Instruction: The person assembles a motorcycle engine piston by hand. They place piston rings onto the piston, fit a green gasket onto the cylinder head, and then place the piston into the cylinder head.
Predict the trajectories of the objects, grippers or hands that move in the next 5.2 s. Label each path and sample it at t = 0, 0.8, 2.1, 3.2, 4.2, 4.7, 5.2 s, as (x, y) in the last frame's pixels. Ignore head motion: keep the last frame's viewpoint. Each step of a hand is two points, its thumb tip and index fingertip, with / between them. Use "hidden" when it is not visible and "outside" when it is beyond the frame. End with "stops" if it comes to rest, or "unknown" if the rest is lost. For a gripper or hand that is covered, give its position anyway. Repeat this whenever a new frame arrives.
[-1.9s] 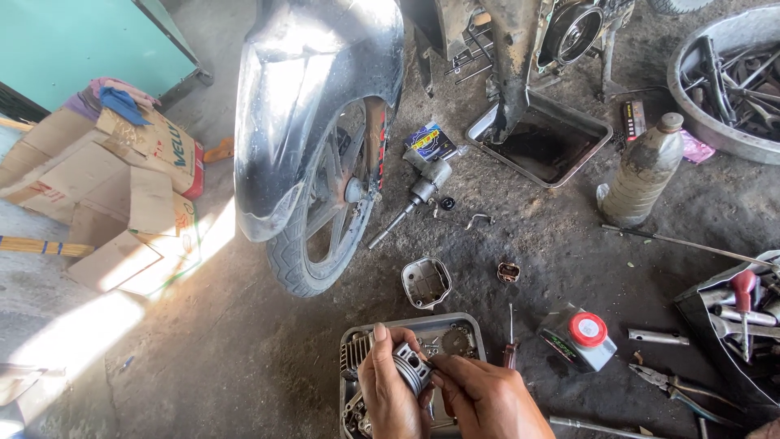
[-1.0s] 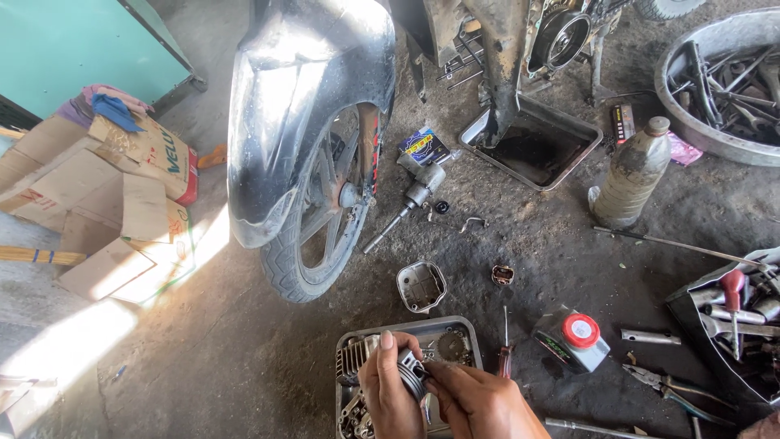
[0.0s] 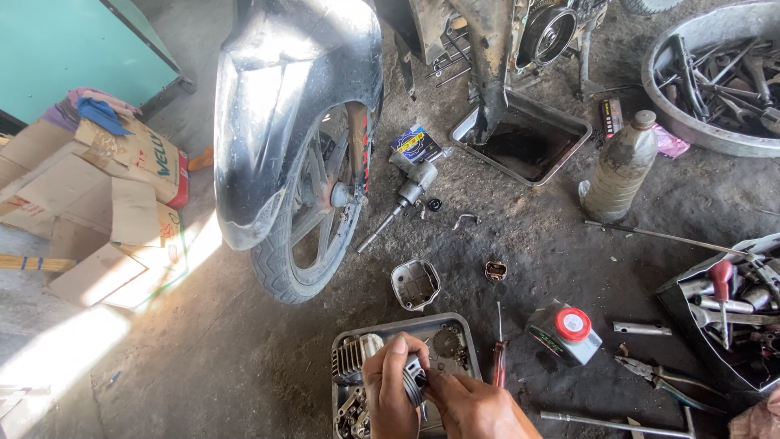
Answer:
silver piston: (414, 379) (412, 386) (408, 372) (393, 345) (438, 373) (458, 385) (458, 385)
pink rag: (759, 422) (759, 422) (759, 422) (759, 422) (759, 422) (759, 422) outside
left hand: (399, 345)/(428, 369) (413, 355)/(425, 381) (382, 330)/(411, 359) (383, 323)/(395, 319) (408, 381)/(407, 360) (424, 392)/(418, 373) (430, 393)/(420, 358)
right hand: (439, 405)/(428, 387) (441, 404)/(432, 390) (440, 382)/(426, 370) (475, 357)/(476, 356) (455, 391)/(449, 367) (577, 324)/(577, 309) outside

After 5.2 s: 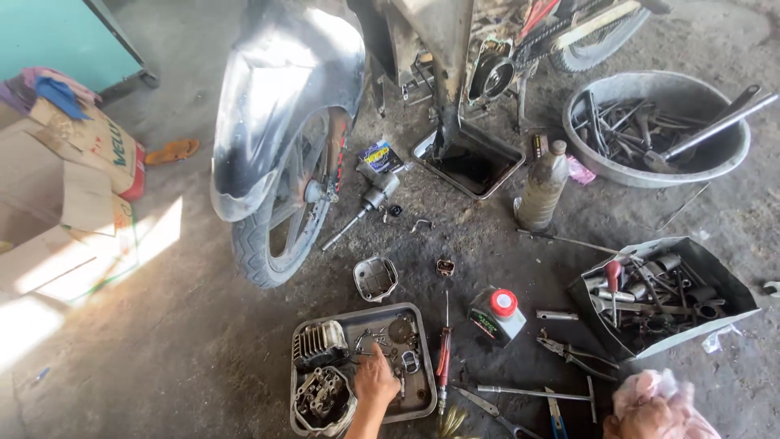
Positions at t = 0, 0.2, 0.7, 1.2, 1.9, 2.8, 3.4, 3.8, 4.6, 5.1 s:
small pale piston ring packet: hidden (386, 363) (380, 340) (404, 345) (393, 290) (391, 296) (378, 269) (393, 277) (391, 283) (418, 225)
pink rag: (658, 402) (645, 391) (650, 392) (634, 364) stops
left hand: (381, 380)/(373, 349) (389, 375)/(372, 345) (379, 343)/(373, 320) (388, 345)/(400, 306) (390, 316)/(391, 286) (395, 295)/(389, 289) (387, 288)/(384, 284) (396, 297)/(397, 291) (381, 293)/(374, 288) (394, 304)/(388, 299)
right hand: (651, 393)/(642, 398) (636, 381)/(643, 393) (636, 355)/(657, 377) (406, 333)/(416, 317) (415, 286)/(408, 287) (411, 298)/(411, 309) (400, 301)/(394, 296) (424, 291)/(415, 297) (417, 298)/(414, 305) (411, 301)/(412, 290)

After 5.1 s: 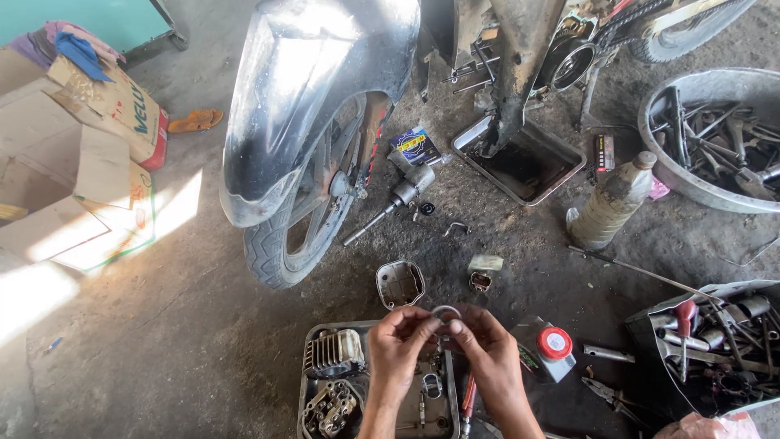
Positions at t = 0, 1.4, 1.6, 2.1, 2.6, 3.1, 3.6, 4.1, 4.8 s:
finned cylinder block with green gasket: (334, 352) (338, 348) (348, 345) (389, 340) (399, 353) (403, 358) (407, 365) stops
bunch of thin piston rings: (446, 317) (470, 348) (472, 349) (458, 348) (463, 351) (470, 353) (465, 345) (458, 341) (444, 343)
left hand: (435, 327)/(428, 319) (352, 341)/(307, 349) (347, 333)/(317, 340) (408, 353)/(364, 321) (425, 366)/(377, 340) (428, 370)/(372, 343) (422, 336)/(421, 330) (449, 354)/(443, 347) (414, 351)/(411, 342)
right hand: (456, 327)/(456, 312) (452, 339)/(450, 332) (452, 340)/(451, 334) (449, 344)/(447, 341) (457, 342)/(452, 346) (459, 342)/(454, 345) (460, 343)/(454, 333) (456, 341)/(445, 327) (452, 341)/(444, 339)

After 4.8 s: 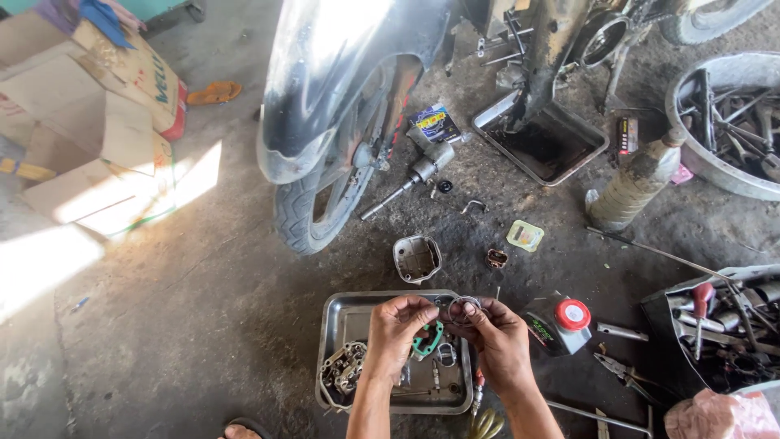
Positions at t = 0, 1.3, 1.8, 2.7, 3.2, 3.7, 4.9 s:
finned cylinder block with green gasket: (425, 337) (425, 337) (425, 337) (419, 334) (415, 335) (429, 319) (438, 278)
single thin piston ring: (427, 310) (412, 322) (411, 325) (415, 325) hidden hidden hidden
left hand: (436, 315)/(433, 307) (403, 328)/(404, 322) (401, 338)/(402, 330) (410, 343)/(404, 333) (402, 361)/(413, 302) (424, 335)/(418, 300) (430, 312)/(421, 285)
right hand: (473, 308)/(464, 306) (424, 327)/(420, 318) (421, 339)/(414, 325) (429, 340)/(417, 327) (421, 355)/(429, 311) (441, 336)/(440, 289) (473, 318)/(455, 288)

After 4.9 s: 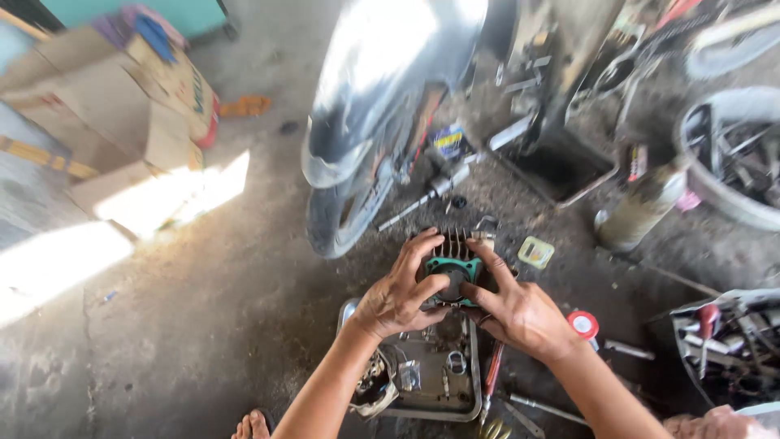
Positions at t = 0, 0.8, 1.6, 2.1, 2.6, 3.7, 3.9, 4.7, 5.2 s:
finned cylinder block with green gasket: (452, 276) (520, 365) (478, 319) (472, 319) (470, 316) (472, 324) (472, 327) (487, 334) (489, 335)
single thin piston ring: hidden (513, 363) (476, 322) (471, 319) (465, 317) (464, 324) (465, 326) (479, 335) (480, 335)
left hand: (445, 306)/(440, 279) (489, 395)/(508, 414) (458, 360)/(466, 366) (455, 357)/(459, 363) (451, 362)/(453, 360) (449, 359)/(448, 356) (451, 359)/(452, 360) (450, 360)/(472, 373) (455, 371)/(460, 372)
right hand: (485, 314)/(469, 285) (549, 408)/(560, 389) (512, 365)/(512, 343) (508, 364)/(502, 338) (508, 359)/(498, 332) (510, 369)/(502, 337) (514, 368)/(504, 331) (514, 376)/(513, 345) (509, 377)/(517, 348)

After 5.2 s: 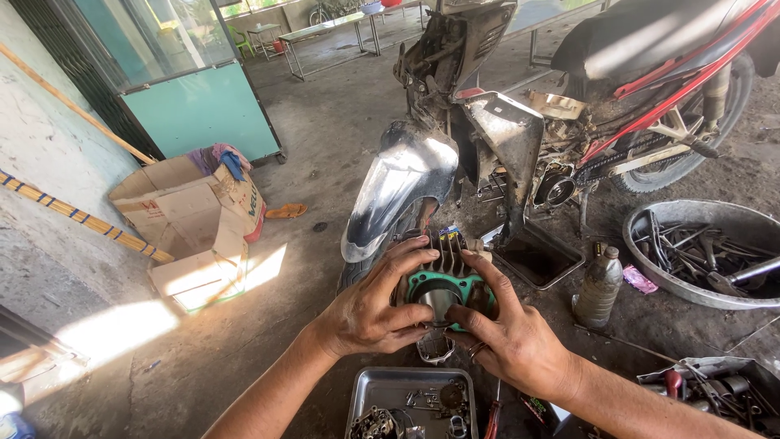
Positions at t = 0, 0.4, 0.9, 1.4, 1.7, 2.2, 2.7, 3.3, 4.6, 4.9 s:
finned cylinder block with green gasket: (440, 295) (440, 296) (442, 295) (442, 296) (443, 296) (445, 296) (444, 291) (421, 355) (428, 399) (427, 396)
left hand: (428, 329)/(426, 311) (429, 329)/(424, 314) (429, 329)/(427, 314) (430, 329)/(425, 314) (428, 329)/(423, 307) (431, 325)/(427, 305) (428, 325)/(426, 307) (420, 379)/(416, 355) (422, 419)/(427, 401) (431, 386)/(421, 380)
right hand: (458, 333)/(456, 306) (463, 337)/(453, 307) (460, 337)/(455, 309) (459, 337)/(455, 309) (460, 337)/(456, 303) (460, 334)/(457, 303) (464, 332)/(459, 306) (443, 383)/(431, 344) (435, 397)/(430, 383) (448, 383)/(432, 353)

